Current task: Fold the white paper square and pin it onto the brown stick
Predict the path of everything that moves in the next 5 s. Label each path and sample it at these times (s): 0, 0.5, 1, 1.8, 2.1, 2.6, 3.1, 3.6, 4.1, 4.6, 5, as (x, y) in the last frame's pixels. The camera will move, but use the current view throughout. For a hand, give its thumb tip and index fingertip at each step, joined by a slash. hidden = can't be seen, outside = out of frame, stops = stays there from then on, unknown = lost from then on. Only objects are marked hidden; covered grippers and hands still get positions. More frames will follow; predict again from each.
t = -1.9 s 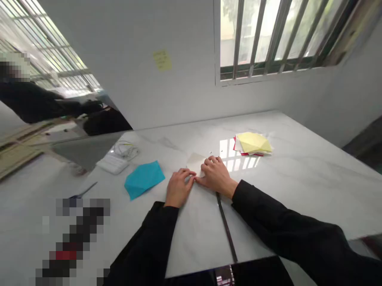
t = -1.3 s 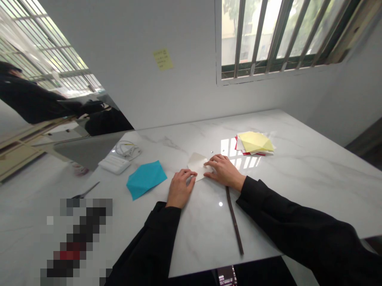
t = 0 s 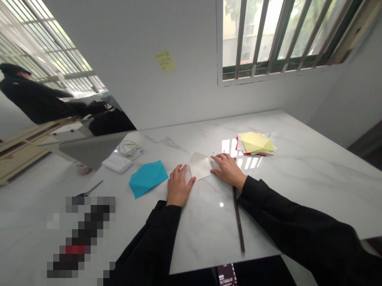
white paper square: (200, 165) (198, 166) (201, 155) (209, 164) (213, 165) (213, 163) (212, 164) (205, 163) (213, 169) (213, 170) (208, 165)
left hand: (193, 176)/(189, 166) (192, 177)/(189, 164) (196, 164)/(190, 159) (202, 157)/(201, 156) (207, 159)/(207, 162) (213, 164)/(213, 164) (214, 165)/(213, 166) (208, 162)/(206, 163) (214, 168)/(214, 167) (215, 168)/(214, 167) (210, 164)/(208, 164)
right hand: (212, 170)/(211, 158) (210, 171)/(206, 159) (206, 164)/(210, 161) (218, 161)/(217, 165) (218, 161)/(215, 162) (217, 162)/(216, 163) (215, 164)/(216, 165) (230, 148)/(229, 149) (221, 156)/(222, 161) (221, 154)/(224, 161) (216, 166)/(222, 172)

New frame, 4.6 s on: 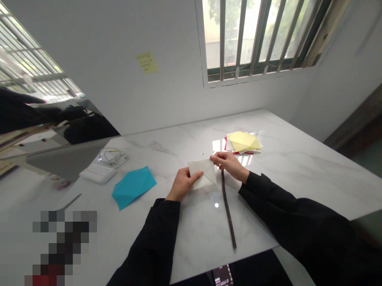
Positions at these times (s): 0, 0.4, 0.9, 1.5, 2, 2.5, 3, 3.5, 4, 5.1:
white paper square: (202, 173) (197, 169) (194, 167) (200, 171) (201, 173) (187, 163) (191, 167) (195, 168) (196, 167) (199, 170)
small metal pin: (209, 158) (209, 158) (209, 158) (209, 158) (209, 158) (209, 158) (209, 157) (208, 156) (209, 155) (203, 167)
left hand: (204, 172)/(204, 170) (199, 167)/(198, 168) (195, 165)/(195, 165) (202, 170)/(201, 168) (203, 172)/(203, 170) (188, 163)/(187, 165) (192, 165)/(191, 167) (196, 166)/(195, 166) (197, 166)/(196, 164) (201, 169)/(200, 167)
right hand: (210, 157)/(213, 163) (205, 169)/(212, 175) (204, 172)/(210, 178) (207, 162)/(213, 169) (208, 160)/(213, 166) (220, 151)/(220, 153) (211, 157)/(209, 156) (211, 155)/(213, 156) (210, 153)/(213, 154) (203, 167)/(203, 167)

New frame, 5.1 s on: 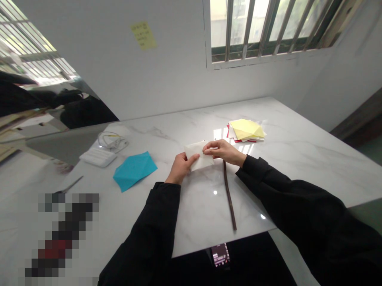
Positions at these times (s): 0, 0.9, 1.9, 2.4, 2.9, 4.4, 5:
right hand: (204, 152)/(204, 153) (201, 155)/(201, 155) (201, 155)/(201, 156) (201, 155)/(202, 156) (201, 154)/(202, 156) (200, 153)/(201, 136) (199, 153)/(200, 147)

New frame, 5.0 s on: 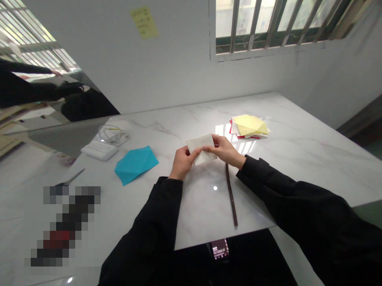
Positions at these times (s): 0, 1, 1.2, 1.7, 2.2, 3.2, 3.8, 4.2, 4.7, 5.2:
white paper square: (202, 149) (202, 149) (202, 149) (203, 149) (199, 146) (230, 129) (226, 136) (227, 146) (227, 150) (226, 150)
brown stick: (230, 185) (230, 185) (230, 185) (230, 185) (230, 185) (230, 185) (196, 189) (199, 187) (211, 193) (212, 194)
left hand: (203, 148)/(201, 147) (203, 147)/(201, 146) (203, 147)/(201, 146) (203, 148)/(202, 146) (198, 146)/(197, 142) (211, 146)/(208, 142) (211, 151)/(212, 142) (214, 150)/(215, 142) (221, 153)/(222, 145) (221, 155)/(222, 146)
right hand: (201, 148)/(202, 142) (201, 148)/(204, 145) (201, 147)/(205, 145) (202, 147)/(205, 145) (203, 142)/(206, 142) (232, 130)/(231, 127) (227, 137)/(223, 137) (225, 149)/(222, 148) (223, 153)/(224, 152) (223, 152)/(223, 152)

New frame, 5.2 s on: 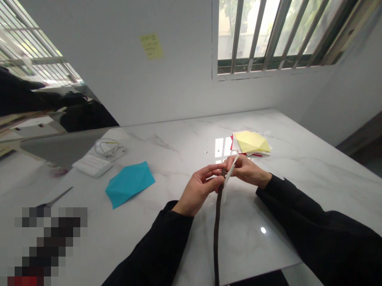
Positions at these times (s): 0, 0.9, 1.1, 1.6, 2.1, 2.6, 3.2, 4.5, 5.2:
white paper square: (230, 171) (219, 171) (212, 166) (193, 150) (198, 145) (202, 146) (205, 147) stops
brown stick: (217, 228) (211, 232) (213, 233) (214, 221) (217, 203) (217, 204) (215, 207) stops
small metal pin: hidden hidden (214, 164) (194, 149) (198, 144) (203, 145) (206, 147) stops
left hand: (226, 178)/(227, 167) (221, 175)/(222, 167) (214, 169)/(215, 162) (192, 156)/(192, 153) (206, 166)/(203, 158) (209, 168)/(204, 159) (211, 169)/(206, 161) stops
right hand: (227, 174)/(227, 172) (220, 172)/(214, 167) (217, 165)/(215, 162) (199, 185)/(202, 194) (211, 160)/(212, 171) (220, 150)/(215, 165) (227, 144)/(221, 159) (228, 144)/(223, 158) (227, 144)/(222, 152)

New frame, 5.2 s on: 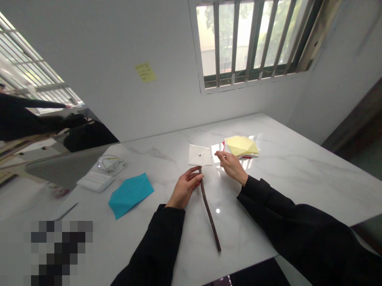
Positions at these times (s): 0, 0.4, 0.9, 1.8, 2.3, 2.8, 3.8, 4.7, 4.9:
brown stick: (208, 209) (208, 209) (208, 209) (208, 208) (208, 208) (201, 212) (201, 213) (199, 214) (200, 211)
small metal pin: (200, 155) (199, 155) (200, 156) (200, 155) (199, 155) (204, 156) stops
right hand: (217, 150)/(215, 158) (215, 151)/(219, 171) (216, 151)/(222, 169) (216, 151)/(214, 163) (216, 151)/(214, 158) (219, 150)/(223, 167) (219, 151)/(220, 161) (219, 150)/(218, 148) (217, 155)/(223, 171)

